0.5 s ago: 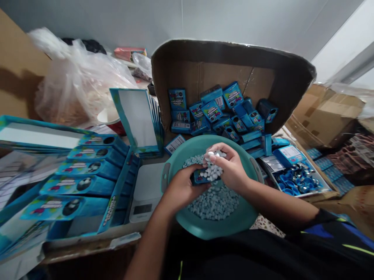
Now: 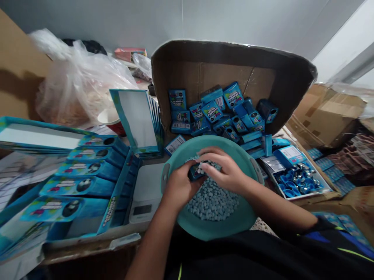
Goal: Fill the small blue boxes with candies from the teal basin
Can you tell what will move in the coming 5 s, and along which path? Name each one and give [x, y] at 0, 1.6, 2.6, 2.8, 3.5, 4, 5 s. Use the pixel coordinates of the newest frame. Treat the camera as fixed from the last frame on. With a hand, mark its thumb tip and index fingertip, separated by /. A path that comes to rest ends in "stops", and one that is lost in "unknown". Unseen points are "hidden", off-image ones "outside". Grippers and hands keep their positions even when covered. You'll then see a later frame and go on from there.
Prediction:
small blue candy box: [197, 172] [178, 163] [150, 185] stops
left hand: [204, 174]/[203, 162] [188, 164]/[174, 155] unknown
right hand: [200, 165]/[195, 165] [216, 156]/[201, 152] [212, 212]/[209, 214] [211, 209]/[211, 214] [214, 216]/[211, 217] [197, 189]/[198, 195] [157, 177]/[144, 176]

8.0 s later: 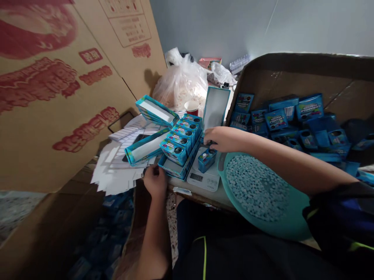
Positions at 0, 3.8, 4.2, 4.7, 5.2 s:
left hand: [161, 167]/[160, 166] [156, 164]/[147, 166] [158, 164]/[150, 164] [159, 164]/[154, 164] [161, 165]/[154, 164]
right hand: [211, 148]/[207, 149] [236, 187]/[237, 190] [237, 191]/[236, 190] [229, 160]/[226, 161] [211, 152]/[207, 154]

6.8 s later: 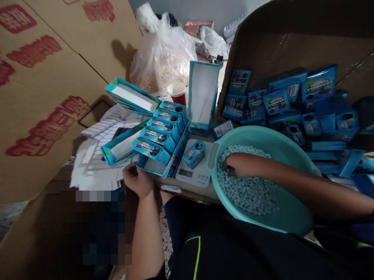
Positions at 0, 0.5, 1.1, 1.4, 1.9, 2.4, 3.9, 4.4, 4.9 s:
left hand: [139, 164]/[134, 165] [141, 162]/[132, 161] [142, 162]/[135, 160] [142, 163]/[136, 160] [142, 164]/[140, 162] stops
right hand: [229, 174]/[226, 175] [226, 151]/[223, 155] [201, 149]/[199, 153] [201, 147]/[201, 154] [230, 149]/[226, 156] [230, 159]/[227, 164] [195, 140]/[194, 146] [199, 136]/[198, 140] [201, 136]/[203, 140]

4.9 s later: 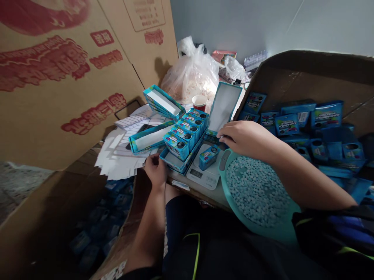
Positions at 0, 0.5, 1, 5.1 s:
left hand: [161, 156]/[159, 155] [161, 156]/[160, 156] [163, 156]/[160, 156] [226, 186]/[226, 181]
right hand: [222, 138]/[221, 142] [218, 142]/[218, 146] [247, 166]/[245, 163] outside

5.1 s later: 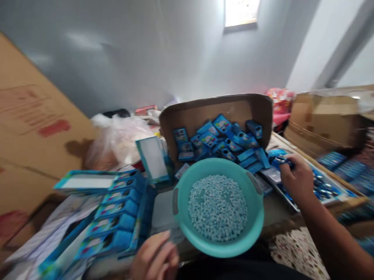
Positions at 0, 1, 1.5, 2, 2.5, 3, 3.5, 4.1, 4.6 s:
bunch of blue plastic caps: [285, 162] [204, 204] [205, 201] [205, 200] [206, 200] [207, 200] [209, 198] [209, 199] [214, 194]
small blue plastic cap: hidden [194, 206] [122, 175] [132, 170] hidden hidden hidden hidden hidden
left hand: [175, 244]/[168, 240] [189, 214]/[196, 203] [123, 177]/[122, 177] [137, 176]/[134, 175] [177, 187]/[180, 176] [142, 183]/[144, 182] [134, 180]/[131, 181] [133, 184]/[125, 174] [199, 191]/[200, 188]
right hand: [278, 161]/[276, 161] [189, 211]/[199, 216] [194, 207]/[202, 208] [194, 207]/[202, 207] [195, 209]/[201, 209] [192, 212]/[199, 213] [194, 207]/[201, 207] [194, 207]/[201, 208] [201, 198]/[203, 202]

